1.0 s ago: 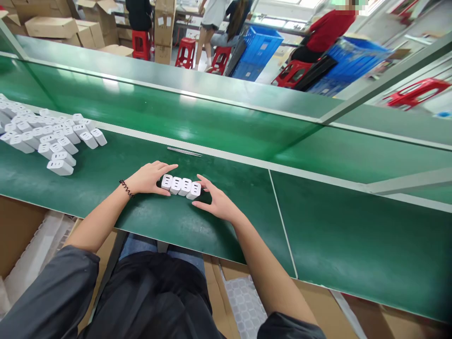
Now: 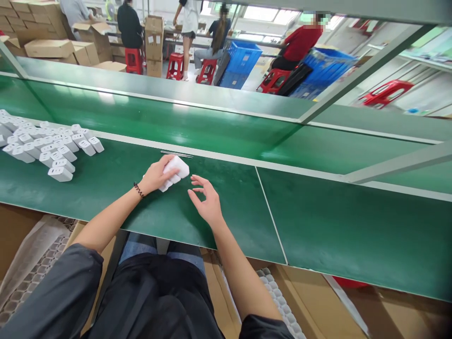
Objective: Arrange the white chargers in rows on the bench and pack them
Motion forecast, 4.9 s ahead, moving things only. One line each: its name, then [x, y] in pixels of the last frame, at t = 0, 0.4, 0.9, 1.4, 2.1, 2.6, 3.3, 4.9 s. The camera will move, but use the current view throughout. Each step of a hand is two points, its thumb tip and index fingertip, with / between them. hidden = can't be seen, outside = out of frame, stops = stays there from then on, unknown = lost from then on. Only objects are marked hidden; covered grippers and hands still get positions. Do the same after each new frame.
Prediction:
bunch of white chargers: [174, 172] [166, 174] [174, 177] [81, 259] hidden hidden hidden hidden
white charger: [148, 183] [146, 187] [143, 192] outside outside outside outside outside
left hand: [180, 169]/[176, 161] [164, 151]/[170, 160] [144, 200]/[145, 184] outside outside outside outside outside
right hand: [191, 190]/[192, 174] [169, 184]/[167, 155] [173, 187]/[185, 158] [87, 268]/[72, 229] [32, 304]/outside [64, 281]/[39, 313] [94, 275]/[92, 288] [84, 264]/[81, 266]

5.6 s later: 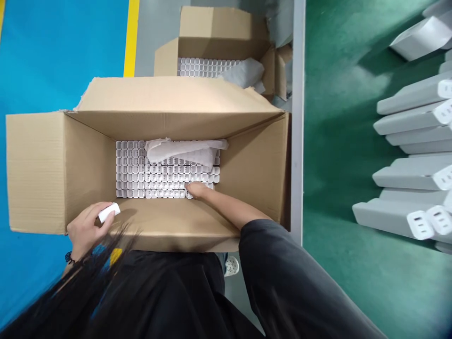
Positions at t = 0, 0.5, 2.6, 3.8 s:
left hand: [112, 210]/[111, 205] [114, 211]/[108, 197] [118, 209]/[121, 204] unknown
right hand: [187, 196]/[188, 191] [179, 189]/[180, 188] [199, 171]/[202, 170] [171, 240]/[164, 220]

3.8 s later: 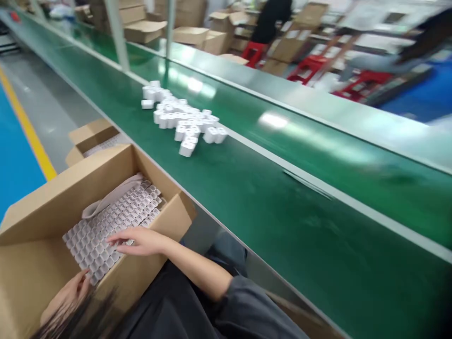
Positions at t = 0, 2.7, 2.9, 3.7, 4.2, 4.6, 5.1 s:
white charger: hidden hidden hidden hidden [309, 196] [316, 203] [316, 203]
white charger: hidden hidden hidden hidden [323, 222] [355, 233] [355, 233]
white charger: hidden hidden hidden hidden [362, 267] [352, 266] [337, 255]
white charger: hidden hidden hidden hidden [385, 283] [363, 275] [389, 295]
right hand: [117, 249]/[106, 242] outside outside [391, 282]/[368, 265] [402, 273]/[395, 269] [375, 265]/[371, 258] [419, 294]/[393, 276]

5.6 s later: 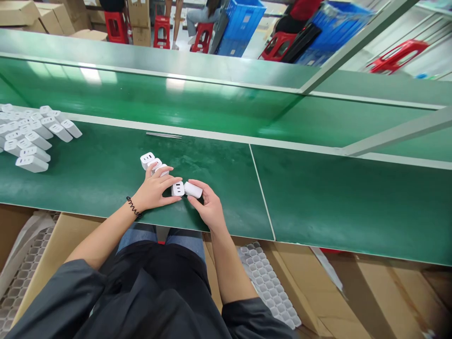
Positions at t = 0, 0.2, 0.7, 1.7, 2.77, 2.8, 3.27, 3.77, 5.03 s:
white charger: [148, 160] [148, 160] [146, 161] [148, 164] [152, 165] [152, 165] [153, 159] [145, 177] hidden
white charger: [156, 166] [156, 166] [156, 166] [159, 166] [159, 170] [159, 170] [157, 167] [153, 181] hidden
white charger: [163, 171] [163, 171] [163, 171] [163, 171] [171, 172] [172, 171] [165, 172] [163, 182] hidden
left hand: [180, 196]/[181, 181] [180, 196]/[181, 182] [154, 179]/[154, 149] [152, 174]/[158, 157] [164, 179]/[160, 151] [164, 178]/[160, 151] [154, 173]/[160, 147] [149, 189]/[161, 169] unknown
right hand: [189, 196]/[189, 183] [196, 195]/[195, 182] [189, 198]/[192, 186] [161, 169]/[162, 163] [172, 176]/[167, 171] [173, 176]/[167, 171] [171, 176]/[162, 163] [169, 179]/[158, 169] [248, 282]/[253, 288]

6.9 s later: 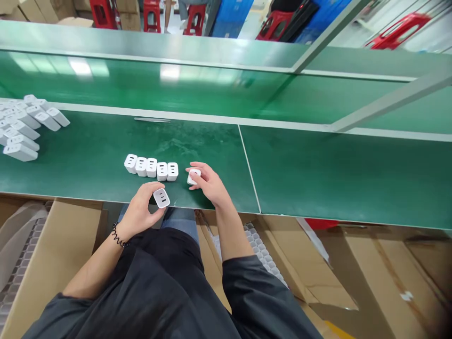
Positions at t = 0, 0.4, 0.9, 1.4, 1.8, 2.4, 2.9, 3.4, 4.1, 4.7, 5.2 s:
white charger: [194, 176] [184, 170] stops
white charger: [161, 198] [161, 197] [172, 201] [194, 175] [194, 170] [197, 173] [202, 163] [206, 151] [205, 156] [200, 156] [197, 164]
left hand: [161, 203]/[164, 188] [166, 207]/[161, 186] [165, 192]/[180, 201] [138, 178]/[132, 162] [171, 186]/[176, 158] [176, 176]/[179, 162] stops
right hand: [189, 174]/[189, 164] [196, 175]/[192, 166] [170, 214]/[168, 191] [190, 182]/[196, 164] [189, 185]/[177, 163] [188, 184]/[181, 166] [201, 168]/[194, 158] [205, 153]/[201, 144] [202, 156]/[198, 151] [197, 161]/[191, 149] [198, 171]/[187, 159]

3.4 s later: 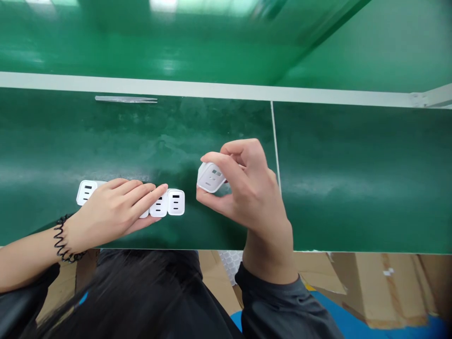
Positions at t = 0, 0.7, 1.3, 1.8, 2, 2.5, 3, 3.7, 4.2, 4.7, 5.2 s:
white charger: [87, 193] [87, 193] [87, 193] [87, 193] [87, 193] [85, 196] [82, 200] [85, 203] stops
white charger: hidden hidden hidden hidden hidden [142, 207] [122, 201] stops
white charger: [143, 213] [143, 213] [143, 213] [143, 213] [143, 213] [158, 204] [141, 206] [141, 206] [143, 176] [149, 169] [149, 169]
white charger: [159, 204] [159, 204] [159, 204] [159, 204] [159, 204] [175, 203] [155, 204] stops
white charger: [176, 202] [176, 202] [176, 202] [176, 202] [176, 202] [191, 203] [171, 204] [171, 204] [171, 204] [171, 204] [163, 170]
white charger: [211, 176] [208, 184] [199, 181] [193, 193] [194, 196] [192, 200] [190, 204] [181, 206] stops
left hand: [159, 214]/[165, 190] [158, 213]/[165, 191] [158, 214]/[165, 190] [159, 215]/[164, 190] [158, 216]/[163, 189] [148, 231]/[160, 184] [109, 194]/[137, 187] [110, 197]/[131, 187] [100, 194]/[135, 178] [105, 191]/[129, 187] [102, 198]/[126, 188]
right hand: [209, 176]/[202, 162] [203, 180]/[195, 174] [194, 184]/[183, 166] [196, 202]/[178, 182] [192, 207]/[176, 185] [185, 224]/[171, 187] [181, 223]/[168, 190] [168, 231]/[150, 194] [145, 209]/[137, 182] [166, 214]/[152, 182] [159, 173]/[157, 159]

